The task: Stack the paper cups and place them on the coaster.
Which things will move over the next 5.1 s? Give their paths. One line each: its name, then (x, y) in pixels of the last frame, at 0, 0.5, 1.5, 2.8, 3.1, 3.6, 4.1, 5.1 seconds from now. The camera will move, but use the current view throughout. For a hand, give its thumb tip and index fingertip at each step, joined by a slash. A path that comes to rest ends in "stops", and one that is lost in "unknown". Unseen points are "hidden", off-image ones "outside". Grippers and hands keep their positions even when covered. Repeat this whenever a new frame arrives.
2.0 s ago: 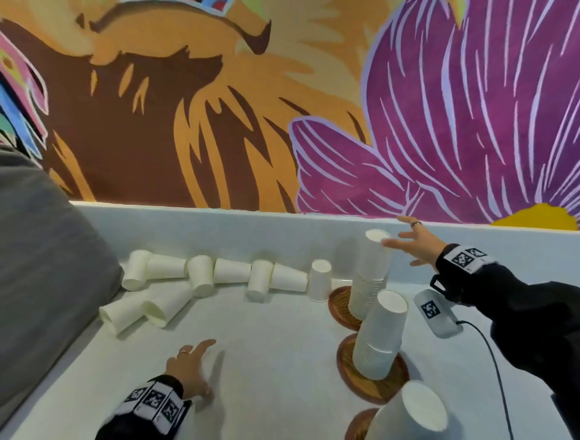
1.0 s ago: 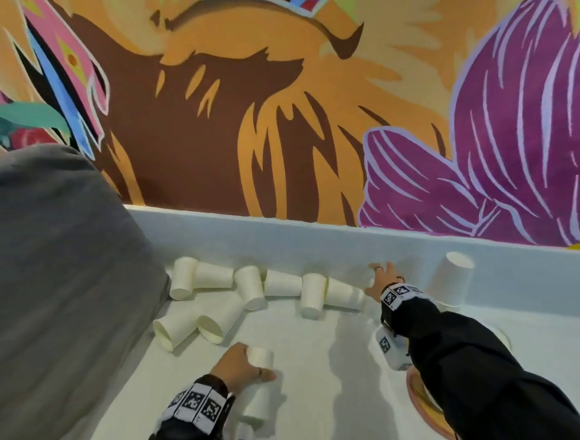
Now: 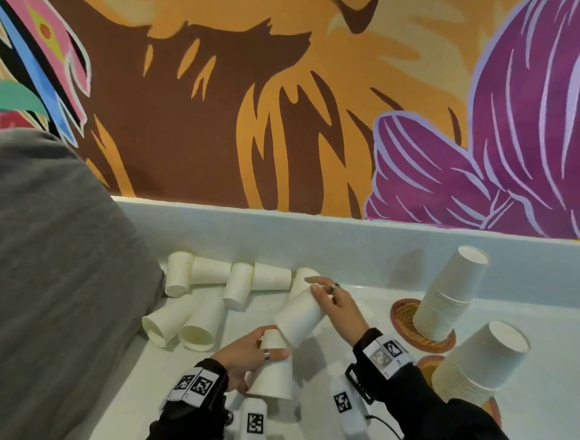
white paper cup: (272, 278) (272, 278) (272, 278) (272, 278) (272, 278) (272, 278) (269, 277) (244, 327)
white paper cup: (304, 280) (304, 280) (304, 280) (312, 282) (303, 295) (262, 336) (249, 331) hidden
white paper cup: (351, 294) (351, 294) (331, 318) (261, 333) (259, 335) hidden hidden hidden
white paper cup: (300, 317) (304, 333) (279, 332) hidden hidden hidden hidden hidden
white paper cup: (272, 367) (291, 362) (269, 364) hidden hidden hidden hidden hidden
left hand: (288, 355)/(281, 330) (283, 357)/(267, 303) (283, 344)/(274, 317) (267, 358)/(254, 333) (265, 356)/(251, 336) (270, 353)/(252, 322) (253, 346)/(238, 325) (254, 344)/(228, 318)
right hand: (313, 286)/(305, 281) (314, 296)/(303, 294) (348, 330)/(332, 304) (302, 300)/(305, 295) (306, 303)/(310, 284) (268, 305)/(260, 300) (270, 299)/(274, 269) (259, 311)/(233, 301)

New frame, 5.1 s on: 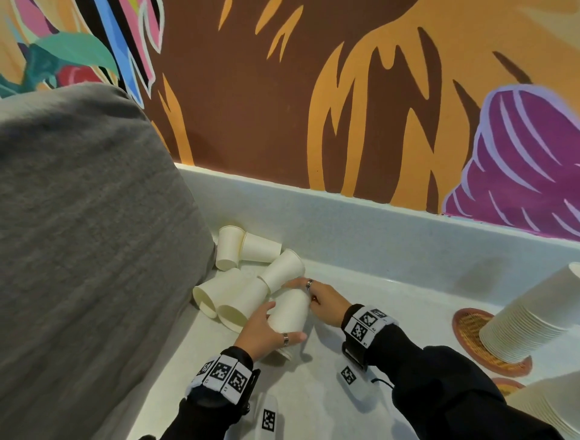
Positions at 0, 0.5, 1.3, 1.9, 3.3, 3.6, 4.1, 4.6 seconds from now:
white paper cup: (283, 269) (283, 269) (283, 269) (283, 269) (298, 275) (329, 265) (426, 318) outside
white paper cup: (290, 311) (256, 333) (197, 339) (201, 337) hidden hidden hidden hidden
white paper cup: (243, 304) (243, 304) (247, 329) (261, 301) (238, 315) (284, 296) hidden hidden
left hand: (307, 334)/(278, 301) (259, 357)/(252, 329) (200, 371)/(195, 328) (209, 366)/(202, 324) (230, 345)/(223, 312) (274, 336)/(269, 296) (449, 410)/(407, 301) outside
right hand: (311, 299)/(285, 285) (267, 309)/(249, 296) (224, 358)/(216, 306) (254, 324)/(255, 292) (289, 292)/(302, 262) (320, 255)/(350, 236) (428, 308)/(456, 274) outside

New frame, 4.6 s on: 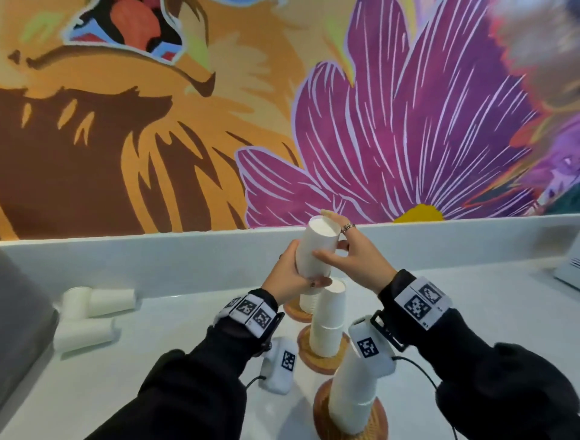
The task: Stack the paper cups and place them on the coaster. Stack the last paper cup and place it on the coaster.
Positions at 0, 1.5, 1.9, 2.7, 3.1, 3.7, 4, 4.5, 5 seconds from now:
white paper cup: (75, 303) (75, 303) (75, 303) (75, 303) (75, 303) (76, 302) (103, 301) (141, 283) (148, 251)
white paper cup: (112, 301) (112, 301) (108, 300) (125, 322) (91, 334) (79, 333) (78, 336) (85, 295) hidden
white paper cup: (317, 245) (333, 286) stops
white paper cup: (84, 334) (84, 334) (92, 331) (79, 335) (52, 347) (35, 343) (33, 343) (36, 302) hidden
left hand: (329, 282)/(316, 248) (105, 314)/(98, 298) (82, 340)/(67, 323) (78, 332)/(75, 331) (84, 337)/(74, 331) (64, 331)/(59, 326) (64, 331)/(55, 331) (53, 292)/(45, 291) (113, 232)/(134, 244)
right hand: (313, 249)/(321, 211) (153, 270)/(158, 268) (121, 307)/(115, 289) (134, 325)/(120, 308) (107, 318)/(86, 313) (67, 311)/(64, 314) (105, 315)/(110, 313) (157, 280)/(153, 272) (174, 239)/(164, 235)

